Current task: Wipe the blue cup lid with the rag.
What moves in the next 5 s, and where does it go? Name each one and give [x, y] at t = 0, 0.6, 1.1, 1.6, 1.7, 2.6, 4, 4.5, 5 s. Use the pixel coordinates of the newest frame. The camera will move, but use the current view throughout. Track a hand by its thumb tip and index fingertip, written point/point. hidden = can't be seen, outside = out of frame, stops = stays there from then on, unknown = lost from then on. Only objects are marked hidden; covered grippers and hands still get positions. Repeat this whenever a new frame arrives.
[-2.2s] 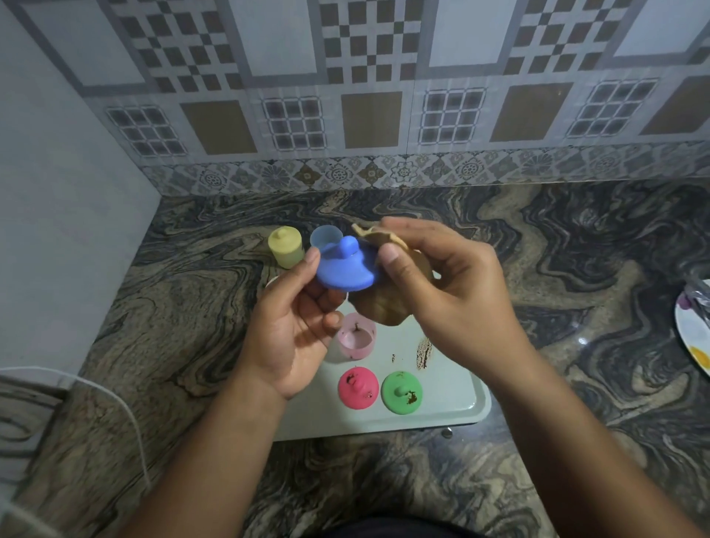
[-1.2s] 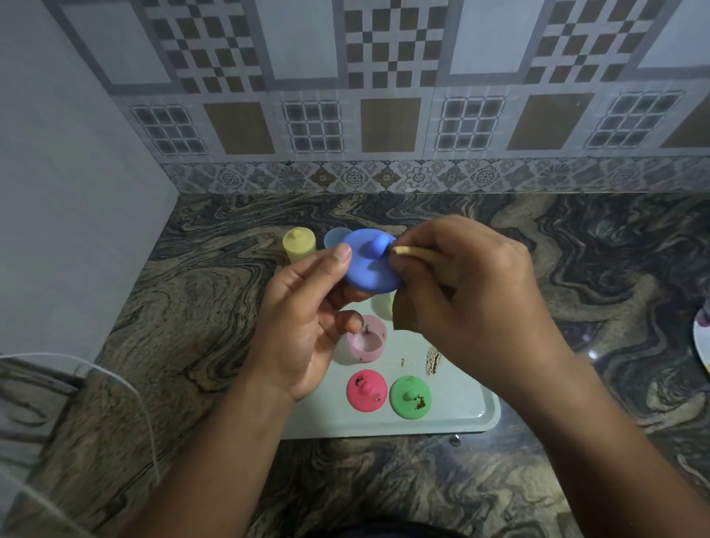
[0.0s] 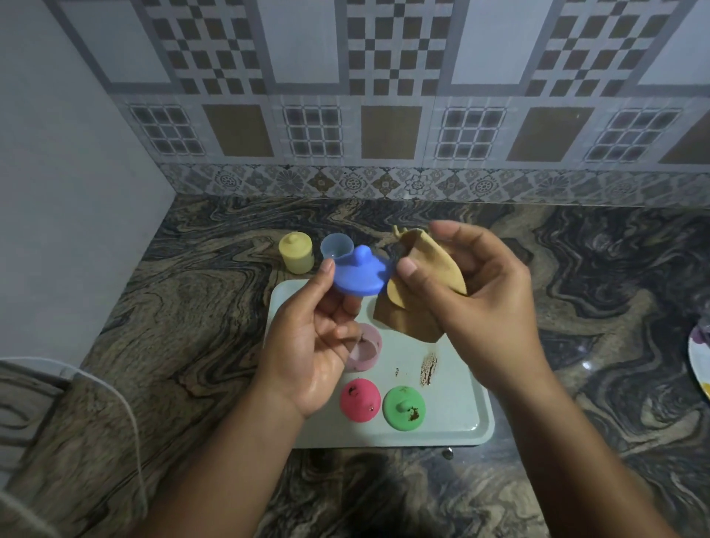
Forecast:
blue cup lid: [361, 274] [356, 263] [366, 271] [367, 275] [381, 286] [370, 274] [351, 225] [347, 244] [360, 253]
tan rag: [419, 283] [388, 265] [395, 279] [396, 306] [408, 308] [394, 300] [386, 250] [381, 272] [400, 292]
left hand: [336, 262]/[363, 263] [350, 265]/[368, 246] [363, 279]/[386, 261] [351, 280]/[380, 269] [361, 290]/[391, 283] [349, 264]/[383, 269] [329, 227]/[365, 213] [312, 222]/[365, 223] [315, 224]/[381, 241]
right hand: [409, 260]/[428, 238] [396, 272]/[384, 239] [402, 273]/[396, 257] [400, 258]/[394, 249] [412, 251]/[401, 245] [405, 262]/[394, 250] [400, 266]/[389, 232] [398, 263]/[381, 237] [411, 263]/[389, 243]

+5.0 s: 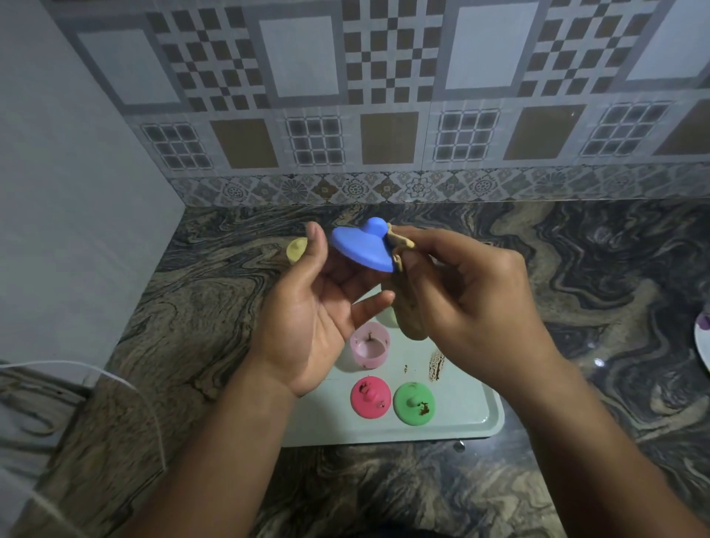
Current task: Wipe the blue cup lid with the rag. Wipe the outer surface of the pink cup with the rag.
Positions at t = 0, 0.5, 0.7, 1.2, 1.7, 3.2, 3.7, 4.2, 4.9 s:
blue cup lid: [365, 246] [390, 282] [387, 292] [348, 269] [342, 230] [349, 234] [341, 260] stops
tan rag: [404, 283] [409, 303] [406, 305] [391, 246] [370, 228] [396, 221] [404, 294] [412, 329] [426, 280]
translucent pink cup: [369, 345] [369, 345] [369, 345] [369, 345] [369, 345] [369, 345] [369, 345] [372, 344] [389, 280]
left hand: [322, 222]/[383, 235] [364, 277]/[366, 243] [375, 289]/[383, 263] [341, 271]/[339, 262] [341, 236]/[338, 236] [357, 257]/[343, 228] [362, 309]/[362, 298] [358, 354]/[365, 350] [374, 245]/[378, 239]
right hand: [413, 255]/[392, 237] [412, 261]/[401, 239] [408, 275]/[395, 252] [409, 263]/[398, 241] [388, 254]/[371, 226] [407, 221]/[402, 223] [406, 286]/[400, 277] [412, 338]/[401, 327] [385, 332]/[402, 276]

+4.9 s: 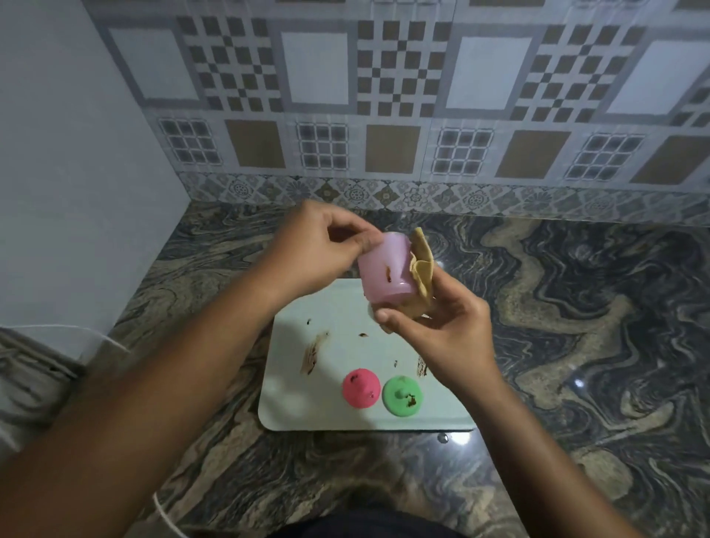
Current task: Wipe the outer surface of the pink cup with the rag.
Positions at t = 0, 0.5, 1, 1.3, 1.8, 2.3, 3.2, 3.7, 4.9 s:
tan rag: [422, 270] [431, 263] [461, 252] [449, 252] [480, 231] [439, 224] [436, 231] [426, 225] [457, 234]
translucent pink cup: [388, 268] [394, 264] [422, 252] [417, 254] [435, 229] [413, 235] [412, 231] [403, 232] [418, 224]
left hand: [378, 234]/[381, 230] [399, 230]/[401, 216] [410, 222]/[408, 213] [408, 228]/[417, 213] [413, 198]/[423, 191] [406, 204]/[410, 205] [407, 195]/[412, 195] [405, 197]/[410, 194] [414, 186]/[420, 185]
right hand: [382, 315]/[400, 266] [390, 301]/[427, 242] [409, 290]/[452, 239] [404, 287]/[459, 232] [420, 265]/[462, 222] [441, 251]/[444, 231] [429, 257]/[442, 228] [413, 251]/[428, 217] [413, 255]/[460, 209]

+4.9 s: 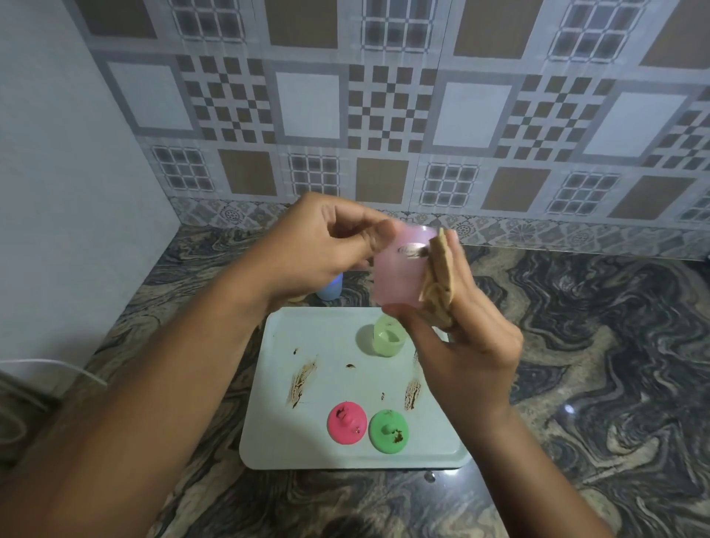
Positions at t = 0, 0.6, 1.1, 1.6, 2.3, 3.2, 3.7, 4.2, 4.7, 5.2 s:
tan rag: [439, 277] [432, 282] [440, 276] [474, 254] [439, 254] [429, 247] [421, 251] [436, 257] [440, 270] [441, 266]
translucent pink cup: [403, 265] [400, 273] [409, 268] [428, 242] [411, 250] [399, 256] [386, 257] [396, 245] [399, 254] [403, 252]
left hand: [397, 233]/[403, 229] [395, 243]/[401, 231] [406, 233]/[411, 229] [406, 212]/[416, 201] [400, 218]/[407, 215] [391, 225]/[398, 224] [385, 222]/[389, 222] [400, 206]/[389, 207] [399, 213]/[393, 213] [388, 228]/[397, 212]
right hand: [397, 297]/[442, 253] [385, 302]/[432, 261] [395, 299]/[450, 250] [413, 279]/[448, 256] [393, 285]/[447, 240] [427, 269]/[427, 240] [418, 271]/[430, 240] [392, 282]/[434, 223] [401, 294]/[434, 254] [397, 290]/[441, 239]

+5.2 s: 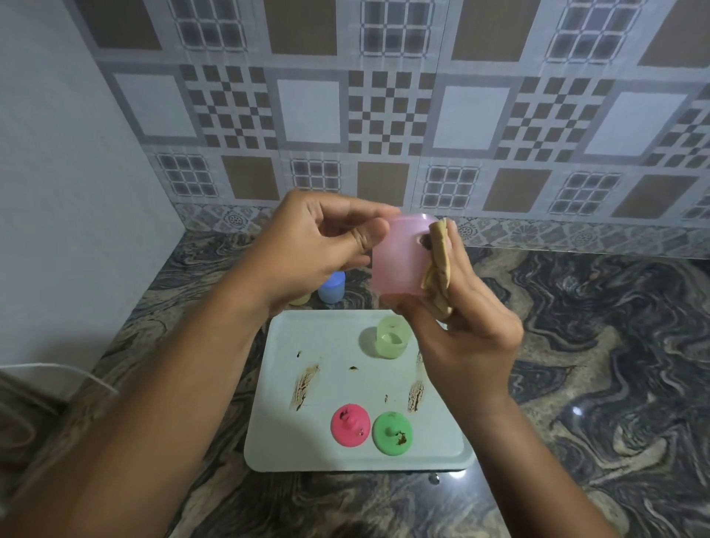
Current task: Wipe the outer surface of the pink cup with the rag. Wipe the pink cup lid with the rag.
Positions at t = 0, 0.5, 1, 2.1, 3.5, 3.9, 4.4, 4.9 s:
tan rag: [439, 267] [410, 253] [419, 253] [392, 265] [384, 397] [390, 374] [383, 339] [382, 339]
translucent pink cup: [402, 254] [386, 254] [358, 248] [365, 273] [360, 284] stops
pink cup lid: [351, 425] [351, 425] [351, 425] [351, 425] [365, 398] [369, 361] [362, 338] [364, 343]
left hand: [387, 230]/[395, 215] [377, 233]/[381, 227] [358, 252]/[359, 243] [368, 284]/[363, 280] [362, 398]/[362, 389] [366, 365]/[363, 345] [359, 345]/[374, 334] [351, 338]/[374, 332]
right hand: [397, 291]/[439, 240] [410, 278]/[414, 248] [417, 268]/[417, 245] [389, 274]/[387, 270] [382, 413]/[375, 389] [400, 369]/[388, 348] [385, 345]/[377, 319] [385, 339]/[378, 316]

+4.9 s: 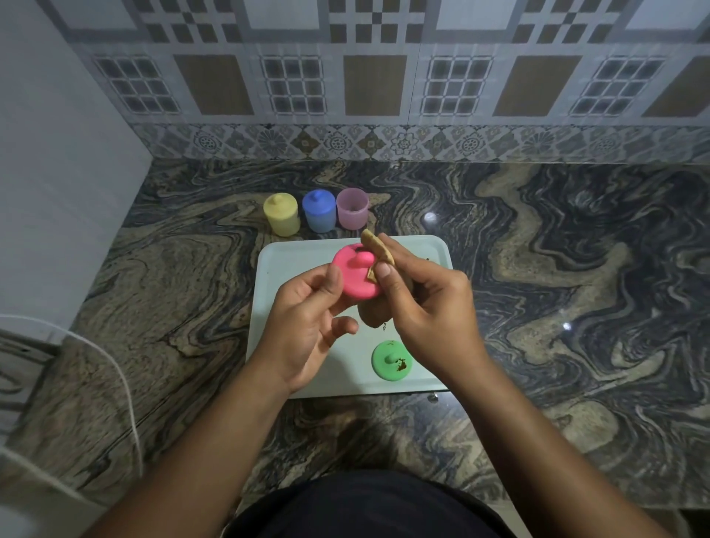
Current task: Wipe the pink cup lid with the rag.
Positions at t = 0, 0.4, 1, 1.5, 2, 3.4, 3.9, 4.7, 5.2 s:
pink cup lid: [356, 272] [354, 270] [357, 274] [359, 271] [355, 253] [356, 260] [349, 263] [349, 264] [357, 262]
left hand: [341, 267]/[368, 260] [348, 274]/[370, 263] [330, 255]/[370, 260] [338, 263]/[370, 264] [339, 257]/[364, 252] [321, 241]/[369, 243] [317, 242]/[365, 248] [309, 230]/[364, 243] [330, 237]/[374, 242]

